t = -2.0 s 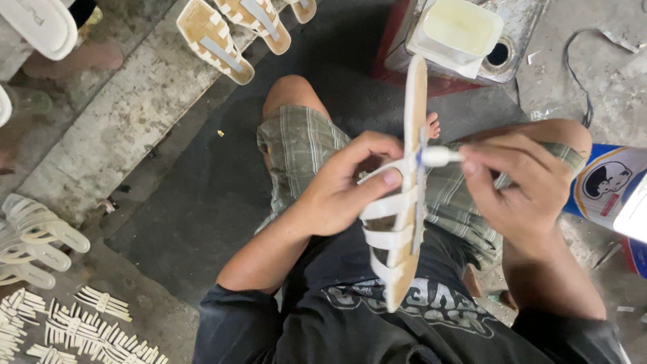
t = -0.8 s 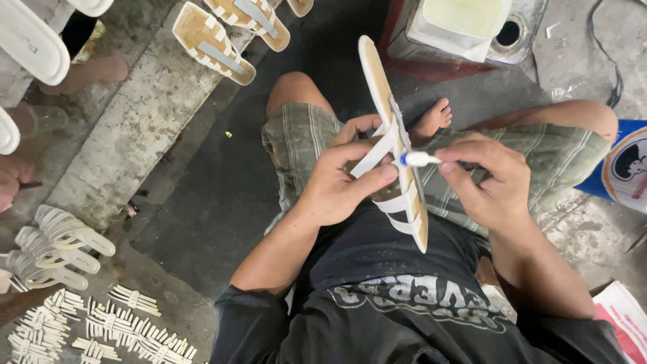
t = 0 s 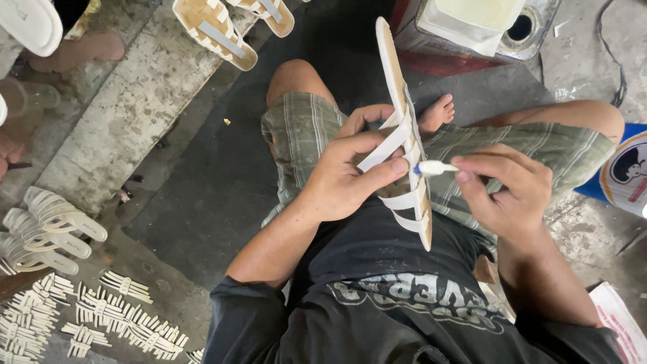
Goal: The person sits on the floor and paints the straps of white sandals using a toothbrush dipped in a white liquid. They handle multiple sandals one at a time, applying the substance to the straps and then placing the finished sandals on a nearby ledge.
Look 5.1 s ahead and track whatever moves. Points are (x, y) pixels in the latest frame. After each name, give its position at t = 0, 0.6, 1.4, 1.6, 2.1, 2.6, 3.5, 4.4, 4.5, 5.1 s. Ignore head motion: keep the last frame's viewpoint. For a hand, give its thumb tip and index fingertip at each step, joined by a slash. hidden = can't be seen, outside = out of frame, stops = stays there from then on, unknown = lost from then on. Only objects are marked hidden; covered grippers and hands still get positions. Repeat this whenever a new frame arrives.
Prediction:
white and blue toothbrush: (460, 169) (462, 183) (460, 198) (463, 201) (459, 206) (457, 171) (541, 61) (545, 132) (546, 132) (549, 142)
white strappy sandal with tan underside: (404, 136) (405, 142) (405, 145) (404, 148) (399, 147) (405, 156) (417, 117) (194, 66) (194, 67) (201, 64)
left hand: (401, 169)/(401, 157) (403, 172)/(416, 162) (395, 166)/(399, 157) (395, 166)/(401, 157) (391, 162)/(402, 149) (394, 171)/(402, 157) (410, 198)/(417, 153) (214, 69)/(159, 88) (212, 68)/(156, 88) (219, 71)/(169, 100)
right hand: (462, 167)/(465, 159) (458, 177)/(465, 173) (463, 194)/(467, 189) (464, 200)/(468, 193) (460, 205)/(465, 198) (454, 168)/(455, 159) (465, 112)/(489, 83) (517, 139)/(519, 138) (520, 140)/(520, 139) (527, 142)/(533, 141)

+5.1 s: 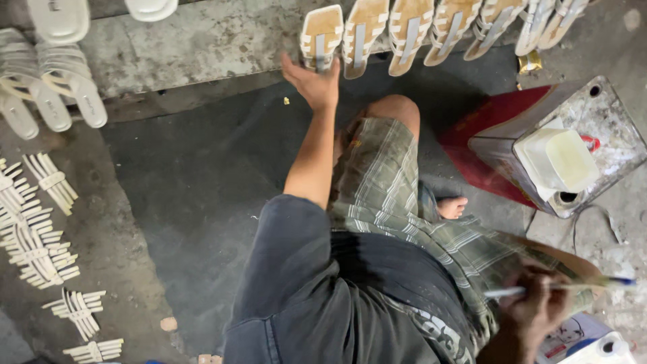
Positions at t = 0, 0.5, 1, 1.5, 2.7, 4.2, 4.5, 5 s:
white and blue toothbrush: (561, 287) (601, 271) (565, 285) (533, 284) (535, 296) (504, 226) (533, 238) (492, 242)
white strappy sandal with tan underside: (321, 38) (348, 32) stops
white strappy sandal with tan underside: (12, 106) (12, 106) (12, 106) hidden hidden hidden (466, 173) (536, 218)
left hand: (340, 58)/(284, 48) (375, 196)/(339, 148) (461, 209)/(457, 174) (392, 226)/(383, 213) (425, 184)/(436, 168) unknown
right hand: (545, 277)/(548, 279) (564, 265)/(572, 270) (548, 267)/(553, 279) (523, 269)/(528, 277) (527, 292)/(522, 292) (468, 229)/(479, 230) (467, 253)/(509, 245) (457, 265)/(477, 249)

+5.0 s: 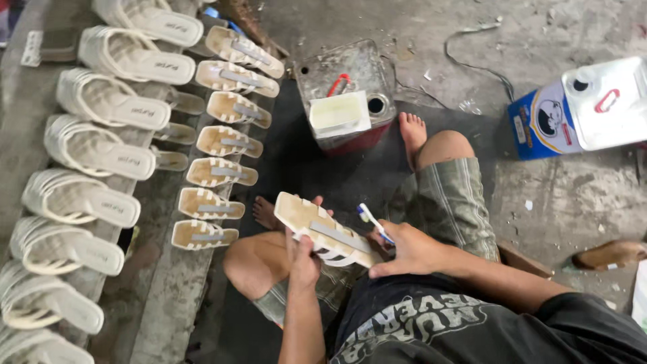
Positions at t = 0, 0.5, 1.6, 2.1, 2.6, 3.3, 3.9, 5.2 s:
white and blue toothbrush: (377, 226) (394, 119) (383, 209) (385, 211) (390, 214) (398, 221) (403, 226) (379, 141)
white strappy sandal with tan underside: (330, 233) (331, 239) (307, 210) (317, 212) (332, 226) (338, 244) (346, 271) (331, 250)
left hand: (303, 240)/(298, 204) (342, 249)/(305, 220) (357, 230)/(339, 229) (367, 236)/(340, 236) (376, 251)/(341, 227) (388, 270)/(334, 220) (376, 290)/(335, 218) (310, 224)/(320, 201)
right hand: (375, 271)/(380, 238) (396, 123)/(391, 115) (385, 213)/(379, 203) (387, 215)/(382, 207) (387, 217)/(386, 209) (396, 223)/(395, 215) (401, 225)/(399, 217) (386, 144)/(381, 139)

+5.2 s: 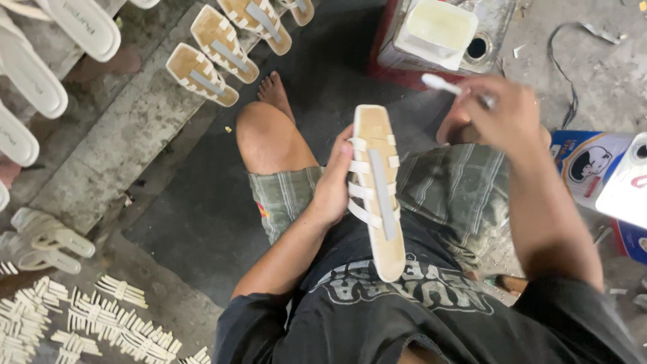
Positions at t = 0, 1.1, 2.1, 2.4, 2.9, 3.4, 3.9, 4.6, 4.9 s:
white and blue toothbrush: (463, 92) (441, 181) (439, 191) (436, 167) (451, 106) (497, 44) (434, 176) (439, 196) (445, 193)
white strappy sandal with tan underside: (377, 190) (395, 203) (389, 202) (394, 209) (382, 212) (376, 190) (387, 180) (384, 182) (389, 185)
left hand: (345, 142)/(363, 123) (379, 174)/(383, 133) (368, 166)/(375, 128) (364, 168)/(383, 138) (354, 180)/(386, 156) (354, 174)/(359, 135) (381, 190)/(352, 121) (378, 189)/(347, 119) (384, 194)/(354, 121)
right hand: (468, 99)/(466, 91) (440, 180)/(445, 174) (439, 191)/(440, 185) (430, 179)/(433, 173) (450, 112)/(449, 105) (490, 51)/(486, 44) (436, 178)/(434, 168) (440, 193)/(438, 185) (445, 188)/(444, 180)

